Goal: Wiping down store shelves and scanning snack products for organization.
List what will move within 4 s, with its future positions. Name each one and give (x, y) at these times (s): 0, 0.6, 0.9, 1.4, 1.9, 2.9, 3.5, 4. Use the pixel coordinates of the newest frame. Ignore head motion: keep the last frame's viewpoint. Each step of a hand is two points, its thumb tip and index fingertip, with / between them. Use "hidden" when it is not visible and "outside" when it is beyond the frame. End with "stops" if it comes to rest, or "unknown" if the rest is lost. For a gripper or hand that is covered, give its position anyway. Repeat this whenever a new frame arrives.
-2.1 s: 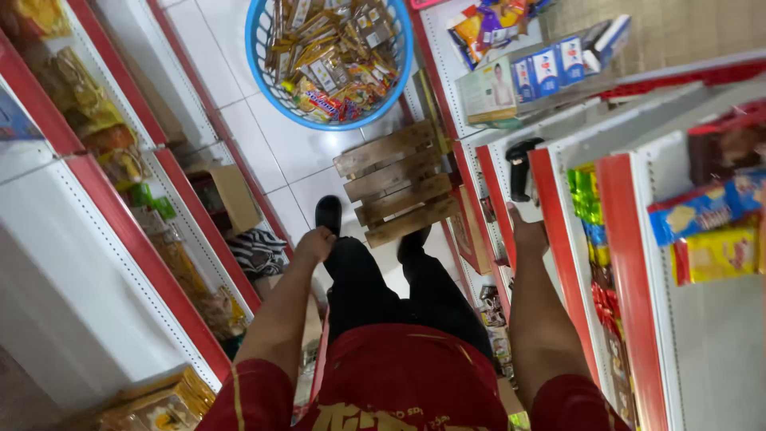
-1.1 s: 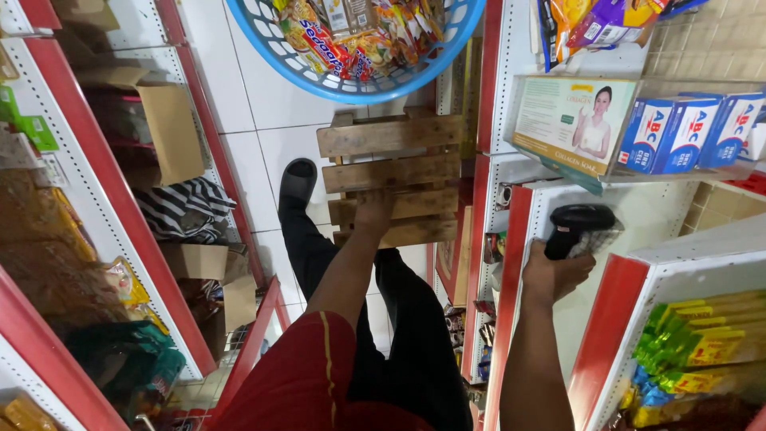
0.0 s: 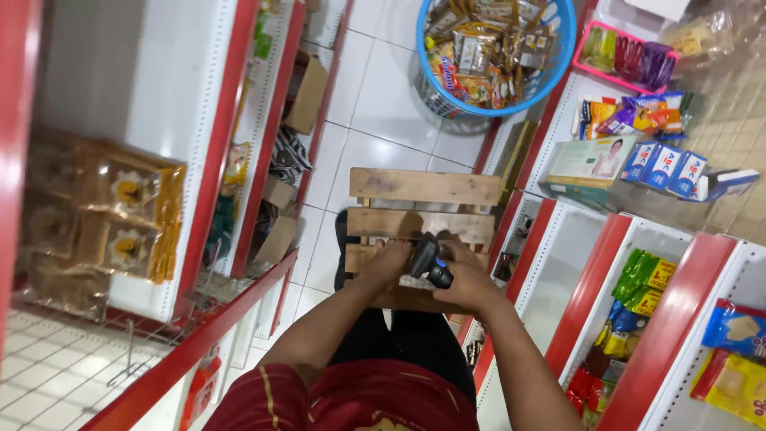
slatted wooden stool: (423, 233) (372, 327) (378, 360) (395, 417) outside outside outside outside
black barcode scanner: (429, 260) (375, 351) (375, 383) outside outside outside outside outside
checkered cleaning cloth: (415, 281) outside outside outside outside outside outside outside
left hand: (389, 275)/(404, 252) outside/(334, 403) outside outside outside outside outside outside
right hand: (438, 291)/(441, 264) outside/(371, 421) outside outside outside outside outside outside

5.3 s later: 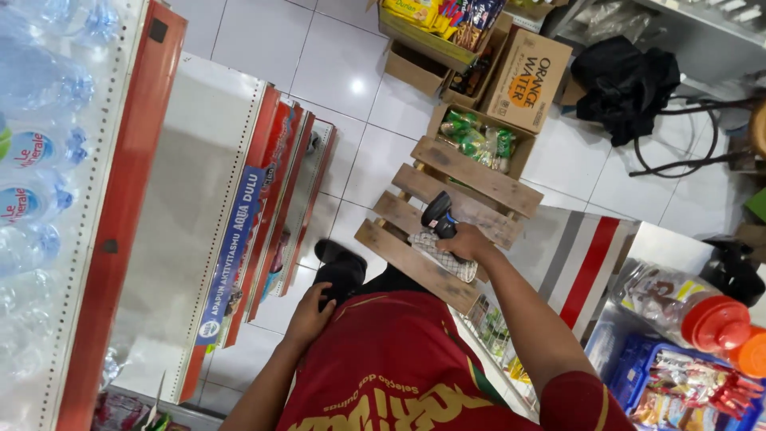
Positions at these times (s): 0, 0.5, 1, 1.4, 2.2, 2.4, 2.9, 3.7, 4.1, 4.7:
slatted wooden stool: (445, 220) (460, 255) (467, 253) (459, 253) (455, 243) (455, 236) (454, 233) (450, 251) (449, 247) (440, 240)
black barcode scanner: (439, 217) (465, 246) (473, 254) (457, 255) (451, 247) (451, 242) (450, 238) (443, 262) (442, 263) (473, 197)
checkered cleaning cloth: (443, 255) (445, 273) (447, 268) (433, 264) (430, 256) (429, 251) (427, 246) (420, 266) (419, 267) (445, 197)
left hand: (334, 300)/(328, 282) (296, 284)/(296, 270) (382, 260)/(383, 246) (407, 233)/(393, 239) (416, 247)/(406, 254) (415, 244)/(405, 253) (413, 241)/(405, 249) (419, 249)/(412, 258) (419, 256)/(412, 267) (289, 298)/(284, 313)
right hand: (439, 247)/(454, 235) (447, 266)/(457, 268) (453, 261)/(463, 267) (439, 256)/(448, 261) (436, 251)/(439, 258) (435, 245)/(439, 252) (434, 239)/(441, 248) (426, 265)/(426, 269) (426, 266)/(427, 271) (449, 202)/(455, 207)

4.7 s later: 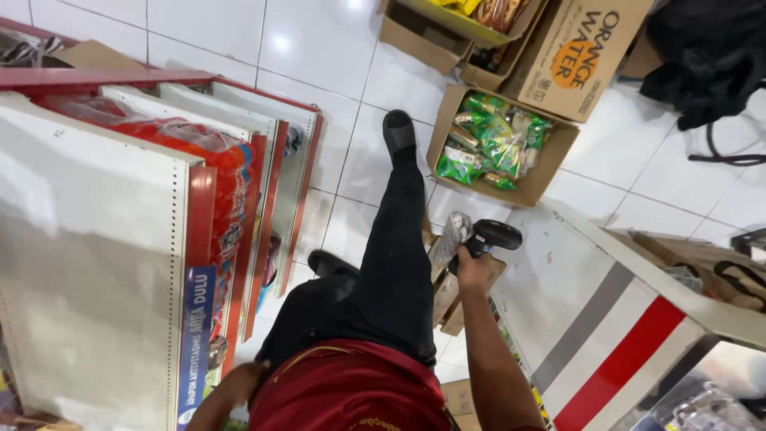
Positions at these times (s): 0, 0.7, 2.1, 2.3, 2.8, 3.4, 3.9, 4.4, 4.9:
slatted wooden stool: (445, 293) (379, 269) hidden hidden hidden hidden hidden hidden hidden
black barcode scanner: (491, 237) (408, 220) (334, 176) (342, 181) (363, 178) (329, 217) (324, 275) (273, 325) (136, 409)
checkered cleaning cloth: (454, 235) (369, 225) (307, 199) (319, 206) (342, 201) (320, 242) (307, 278) (305, 238) (125, 161)
left hand: (270, 362)/(267, 372) (381, 278)/(378, 273) (387, 242)/(384, 227) (385, 236)/(382, 223) (385, 217)/(386, 210) (321, 276)/(328, 268) (333, 283)/(324, 271) (285, 337)/(261, 327) (158, 404)/outside
right hand: (459, 244)/(466, 246) (382, 243)/(387, 225) (326, 205)/(319, 189) (337, 210)/(330, 194) (355, 206)/(348, 187) (333, 246)/(337, 236) (344, 286)/(326, 266) (319, 243)/(291, 230) (167, 173)/(126, 141)

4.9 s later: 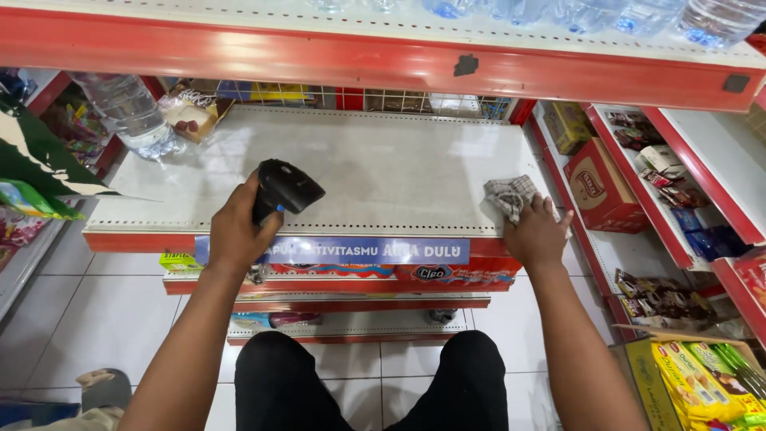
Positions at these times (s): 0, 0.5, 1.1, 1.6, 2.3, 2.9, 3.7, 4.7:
black barcode scanner: (283, 192) (259, 176) (246, 197) (229, 250) (264, 200) (214, 151) (214, 146) (221, 153)
checkered cleaning cloth: (510, 196) (304, 214) (296, 199) (157, 185) (250, 176) (255, 173) (263, 181) (344, 126)
left hand: (277, 212)/(258, 168) (264, 196)/(245, 172) (250, 219)/(237, 192) (211, 265)/(203, 224) (265, 219)/(249, 174) (216, 174)/(206, 158) (217, 170)/(205, 159) (221, 178)/(211, 165)
right hand: (507, 221)/(524, 198) (295, 231)/(307, 204) (297, 228)/(298, 196) (153, 217)/(146, 185) (272, 212)/(258, 188) (253, 188)/(258, 165) (275, 209)/(269, 184) (337, 137)/(348, 116)

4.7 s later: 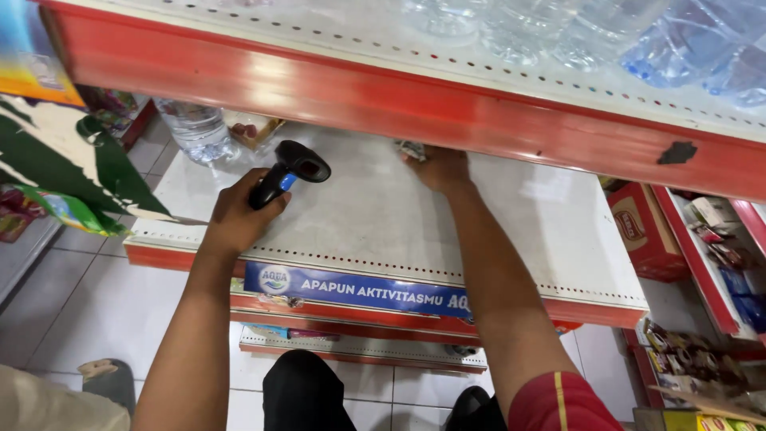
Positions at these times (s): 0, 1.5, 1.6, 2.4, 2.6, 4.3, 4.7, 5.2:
black barcode scanner: (290, 170) (303, 181) (305, 184) (300, 182) (301, 182) hidden hidden hidden
checkered cleaning cloth: (410, 150) (514, 215) (454, 202) (411, 286) (501, 281) outside outside outside
left hand: (288, 198)/(276, 180) (301, 208)/(284, 188) stops
right hand: (403, 160)/(414, 138) (496, 231)/(519, 214) (438, 221)/(461, 199) (418, 307)/(406, 281) (500, 302)/(511, 275) outside outside outside

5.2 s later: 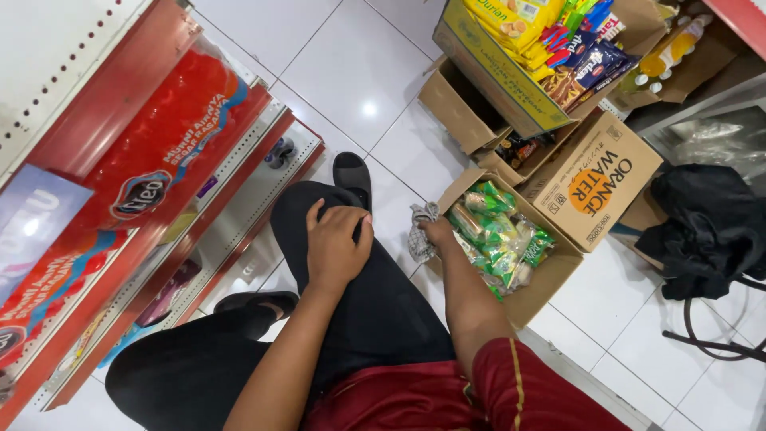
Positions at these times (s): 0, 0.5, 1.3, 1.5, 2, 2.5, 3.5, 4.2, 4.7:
checkered cleaning cloth: (421, 231) (412, 237) (441, 217) (441, 230) (479, 245) (411, 211) (334, 240) outside outside
open cardboard box of green snacks: (500, 243) (480, 242) (470, 263) (470, 263) (470, 263) (470, 263) (470, 263) (470, 263) hidden
green Aoka snack packet: hidden hidden hidden hidden hidden (317, 284) (248, 314) (168, 380) (166, 340)
left hand: (370, 220)/(368, 220) (378, 221)/(376, 221) (368, 225)/(366, 225) (370, 225)/(368, 225) (390, 246)/(381, 220) (312, 311)/(301, 255) (211, 330)/(260, 296) (105, 401)/(173, 338) (136, 356)/(159, 318)
right hand: (420, 224)/(422, 222) (410, 230)/(415, 221) (443, 234)/(453, 223) (442, 245)/(452, 232) (489, 249)/(484, 238) (416, 206)/(410, 177) (338, 244)/(328, 219) outside/(196, 424) outside

